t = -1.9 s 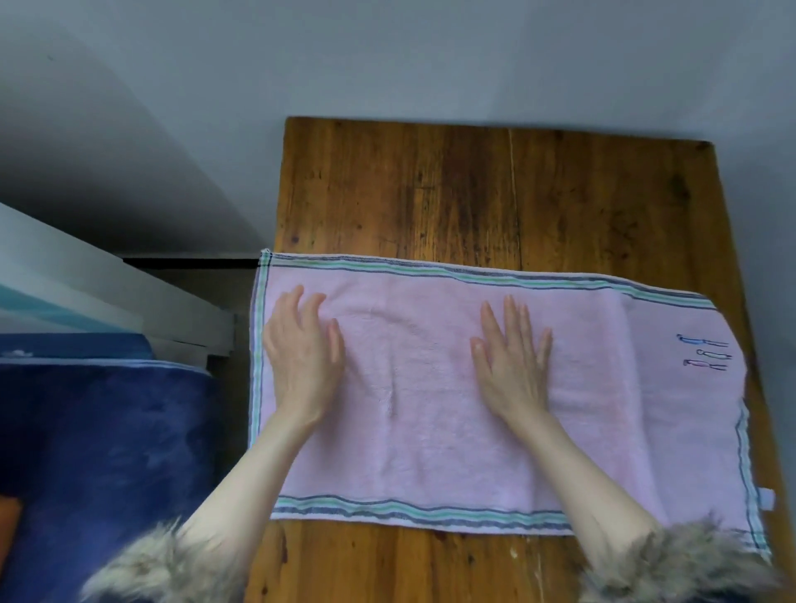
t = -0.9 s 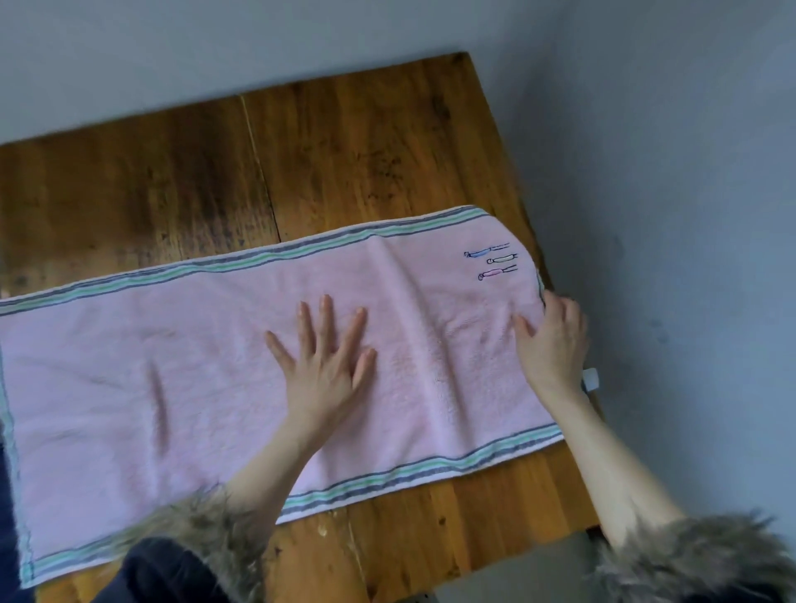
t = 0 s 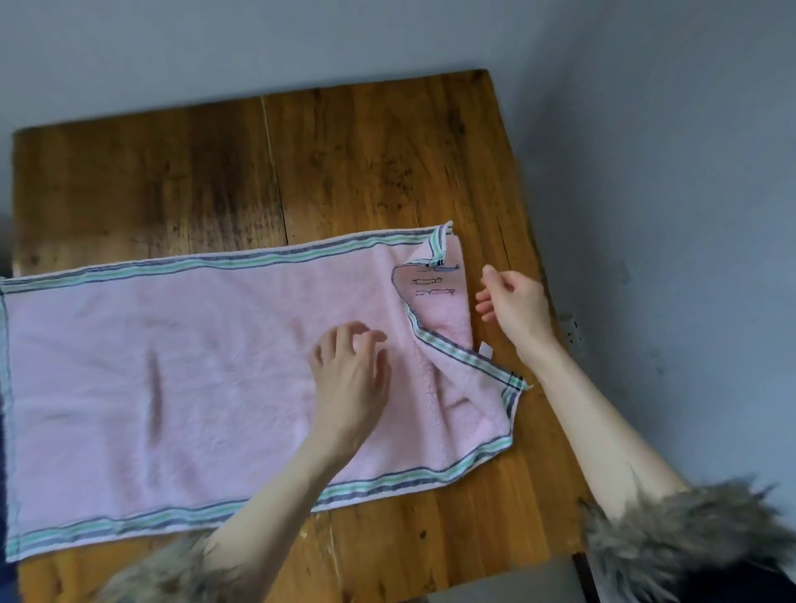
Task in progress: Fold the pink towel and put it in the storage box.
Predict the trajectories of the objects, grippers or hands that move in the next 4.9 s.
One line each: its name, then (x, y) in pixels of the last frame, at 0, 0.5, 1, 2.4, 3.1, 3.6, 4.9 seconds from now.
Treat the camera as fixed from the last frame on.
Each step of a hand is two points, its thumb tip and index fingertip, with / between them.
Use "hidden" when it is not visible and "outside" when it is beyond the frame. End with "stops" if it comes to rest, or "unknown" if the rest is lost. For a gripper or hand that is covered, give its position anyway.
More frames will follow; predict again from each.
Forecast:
pink towel with striped edges: (255, 383) (257, 384) (234, 401) (121, 417) (210, 435) (257, 470) (256, 471)
left hand: (379, 353)/(379, 340) (425, 321)/(411, 334) (408, 365)/(402, 363) outside/(6, 472) (61, 412)/(63, 405) (107, 412)/(101, 414) (105, 384)/(92, 398)
right hand: (489, 264)/(478, 282) (428, 252)/(428, 257) (495, 197)/(495, 203) outside (238, 356)/(252, 309) (316, 320)/(340, 300) (317, 268)/(323, 267)

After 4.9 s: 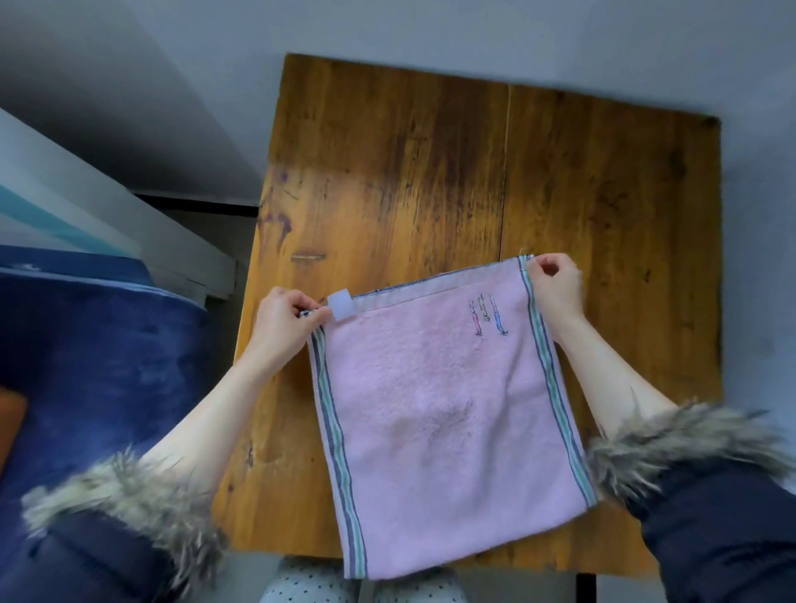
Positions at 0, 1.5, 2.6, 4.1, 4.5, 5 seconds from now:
pink towel with striped edges: (444, 420) (549, 136) (456, 307) (441, 318) stops
left hand: (332, 306)/(322, 314) outside (299, 353)/(304, 355) (327, 244)/(318, 223) (400, 314)/(395, 278) (385, 294)/(378, 255)
right hand: (531, 260)/(530, 260) outside (627, 359)/(620, 352) (567, 265)/(571, 249) (467, 323)/(479, 286) (502, 296)/(520, 262)

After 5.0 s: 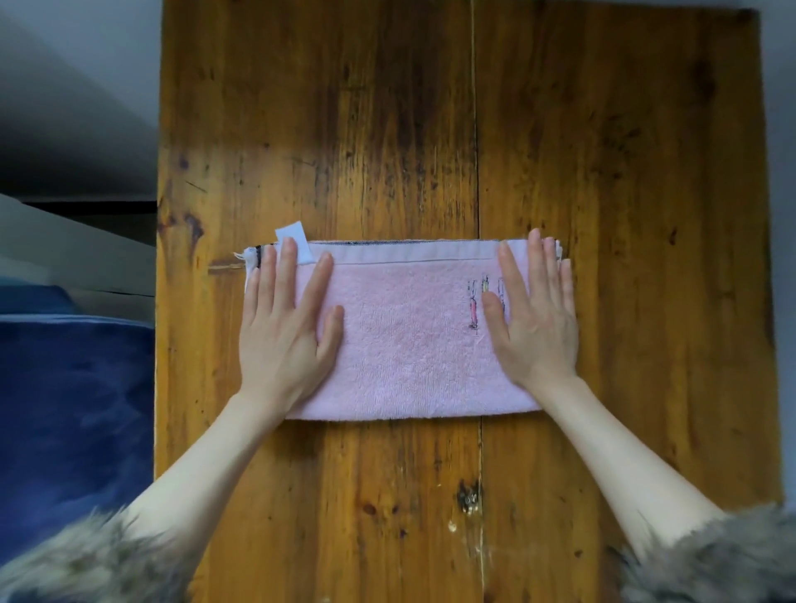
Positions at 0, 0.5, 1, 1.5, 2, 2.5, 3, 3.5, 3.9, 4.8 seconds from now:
pink towel with striped edges: (408, 329) (408, 329) (392, 301) (404, 294) (465, 288) (465, 291) (474, 288) (479, 293) (479, 293) (471, 294)
left hand: (334, 302)/(321, 252) (249, 331)/(233, 320) (240, 283)/(235, 295) (307, 240)/(306, 259) (538, 282)/(524, 263) (536, 302)/(529, 272) (461, 313)/(486, 282) (460, 302)/(457, 256) (473, 283)/(465, 225) (423, 272)/(394, 258)
right hand: (486, 287)/(506, 239) (386, 343)/(399, 290) (364, 308)/(383, 255) (451, 311)/(452, 262) (570, 341)/(547, 326) (579, 221)/(552, 218) (550, 294)/(552, 277) (526, 307)/(542, 258) (516, 272)/(521, 227) (526, 283)/(542, 278)

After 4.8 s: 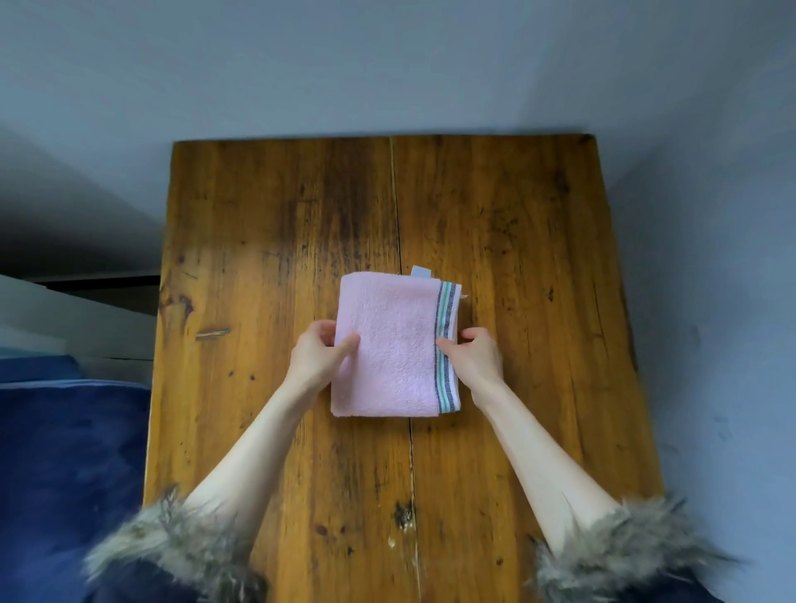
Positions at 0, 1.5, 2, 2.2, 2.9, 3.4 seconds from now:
pink towel with striped edges: (396, 346) outside outside outside outside outside
left hand: (356, 332)/(339, 321) outside outside outside outside outside
right hand: (439, 336)/(456, 331) outside outside outside outside outside

